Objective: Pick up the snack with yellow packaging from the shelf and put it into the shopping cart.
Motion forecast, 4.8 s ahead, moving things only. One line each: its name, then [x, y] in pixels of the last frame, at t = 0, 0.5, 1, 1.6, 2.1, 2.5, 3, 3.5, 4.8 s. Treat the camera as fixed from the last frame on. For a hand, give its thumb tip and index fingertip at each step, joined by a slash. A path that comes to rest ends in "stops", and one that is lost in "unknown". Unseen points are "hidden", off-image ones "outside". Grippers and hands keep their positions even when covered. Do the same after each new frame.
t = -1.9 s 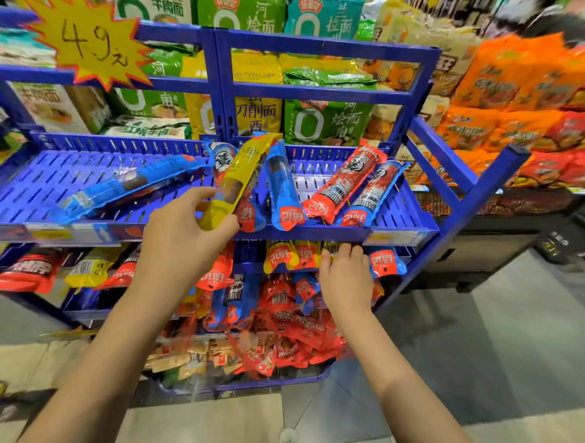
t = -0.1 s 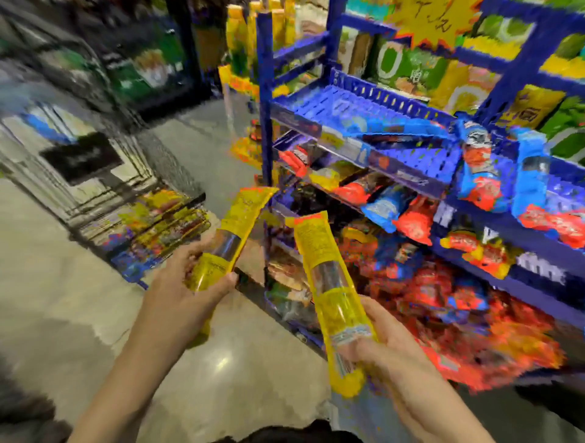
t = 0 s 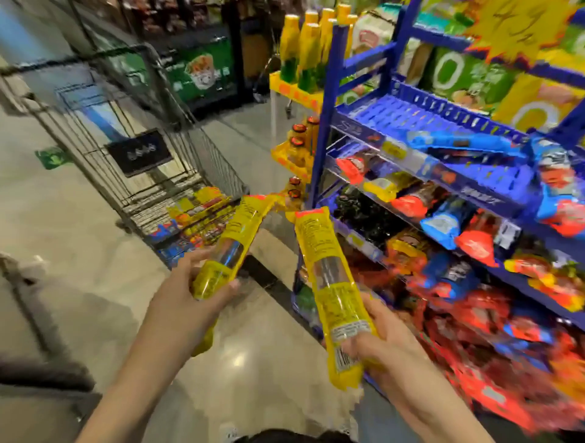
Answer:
yellow snack packet: [225, 262] [55, 238] [63, 153] [157, 163] [188, 192] [193, 196] [190, 196] [190, 196] hidden
yellow snack packet: [334, 290] [143, 228] [146, 172] [180, 185] [207, 208] [210, 218] [203, 195] [203, 195] hidden
left hand: [248, 282]/[226, 249] [60, 252]/[63, 235] [72, 159]/[67, 150] [152, 164]/[157, 168] [181, 198]/[186, 194] [187, 203]/[191, 197] [176, 186]/[182, 183] [172, 179]/[193, 171] [378, 301]/[396, 282]
right hand: [348, 367]/[324, 299] [133, 248]/[148, 239] [139, 177]/[143, 179] [172, 183]/[176, 191] [195, 208]/[207, 213] [200, 222]/[209, 224] [188, 195]/[202, 200] [178, 215]/[199, 221] [418, 399]/[440, 399]

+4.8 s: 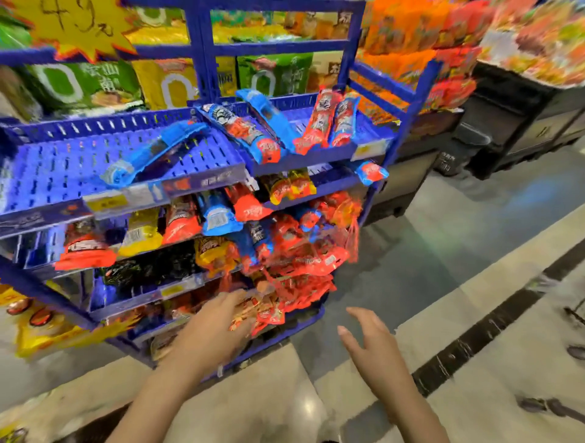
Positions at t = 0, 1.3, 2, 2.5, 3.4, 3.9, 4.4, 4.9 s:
yellow snack packet: [276, 187] [276, 187] [297, 187] [338, 220] outside outside outside outside
yellow snack packet: [300, 184] [303, 183] [344, 178] [362, 195] outside outside outside outside
left hand: [257, 314]/[248, 284] [312, 194]/[295, 178] [306, 185]/[284, 193] [354, 220]/[336, 230] outside outside outside outside
right hand: [339, 327]/[341, 308] [298, 171]/[299, 175] [338, 185]/[335, 182] [377, 215]/[351, 205] outside outside outside outside

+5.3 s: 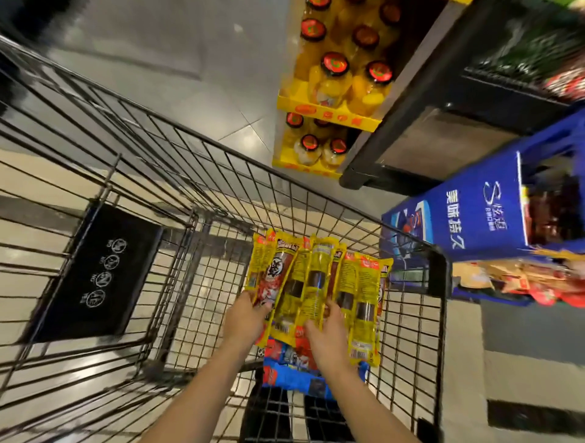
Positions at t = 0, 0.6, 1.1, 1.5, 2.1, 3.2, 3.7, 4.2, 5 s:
left hand: [270, 301]/[260, 295] [269, 304]/[258, 292] [298, 369]/[281, 334] outside/[562, 432] outside outside outside outside outside
right hand: [305, 320]/[325, 297] [317, 312]/[331, 296] [416, 396]/[421, 361] outside outside outside outside outside outside

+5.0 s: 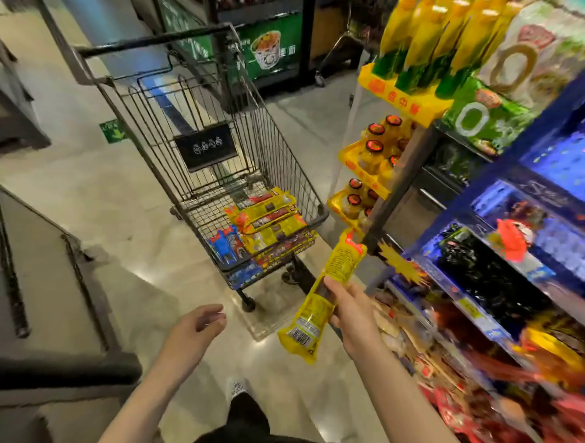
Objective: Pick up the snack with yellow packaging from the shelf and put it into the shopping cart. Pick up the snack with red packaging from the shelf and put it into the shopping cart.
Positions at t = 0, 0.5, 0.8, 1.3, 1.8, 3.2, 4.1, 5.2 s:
yellow snack packet: [324, 294] [269, 238] [265, 228] [279, 233] [275, 226] [284, 227] stops
red snack packet: [516, 234] [516, 234] [516, 234] [516, 234] [516, 234] [516, 234] [521, 242] [381, 260]
red snack packet: outside outside outside outside outside outside outside [462, 300]
left hand: [223, 321]/[227, 307] [209, 233]/[205, 224] [199, 223]/[199, 221] [202, 223]/[201, 229] [199, 223]/[197, 229] [512, 243]/[503, 207] [521, 244]/[520, 249] [383, 281]/[371, 285]
right hand: [323, 279]/[324, 282] [263, 218]/[267, 225] [257, 208]/[267, 218] [271, 218]/[277, 229] [269, 209]/[282, 215] outside [575, 290]/[583, 302] [456, 315]/[448, 317]

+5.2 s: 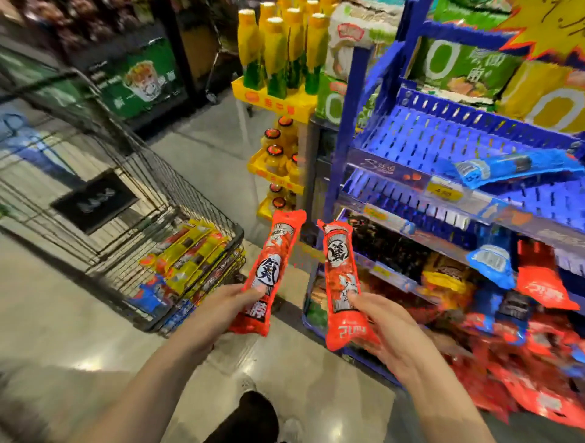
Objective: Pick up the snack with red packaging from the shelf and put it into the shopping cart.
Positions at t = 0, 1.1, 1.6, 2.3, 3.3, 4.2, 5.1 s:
red snack packet: [271, 270] [4, 230] [71, 228] [110, 277] stops
red snack packet: [343, 281] [82, 244] [110, 228] [127, 264] stops
left hand: [272, 292]/[270, 298] outside [84, 224]/[87, 236] [124, 279]/[127, 283] [84, 231]/[88, 234] [213, 323]/[240, 296] [422, 277]/[433, 249]
right hand: [343, 296]/[340, 299] [61, 245]/[65, 253] [101, 230]/[108, 233] [129, 260]/[134, 262] [105, 231]/[116, 231] [242, 354]/[275, 344] [509, 339]/[525, 337]

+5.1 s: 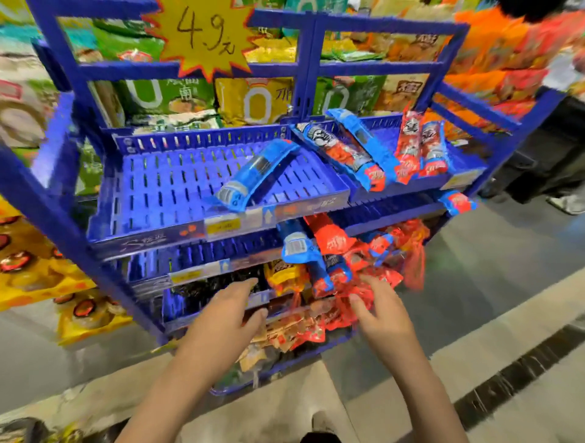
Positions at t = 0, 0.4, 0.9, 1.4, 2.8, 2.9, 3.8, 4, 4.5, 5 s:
red snack packet: [328, 233] [328, 233] [330, 219] [328, 218] [364, 250] [365, 259] outside outside outside outside
red snack packet: [409, 144] [409, 144] [411, 137] [411, 138] [479, 210] [481, 249] [286, 405] outside outside outside
left hand: [270, 305]/[260, 270] [373, 237]/[348, 212] [341, 220]/[322, 229] [343, 219]/[322, 223] [388, 261]/[367, 261] [391, 267]/[367, 269] outside outside unknown
right hand: [349, 295]/[354, 279] [446, 188]/[441, 177] [416, 146]/[419, 143] [404, 159]/[419, 148] [492, 228]/[476, 205] [509, 264]/[475, 242] [295, 426]/[284, 415] outside outside outside

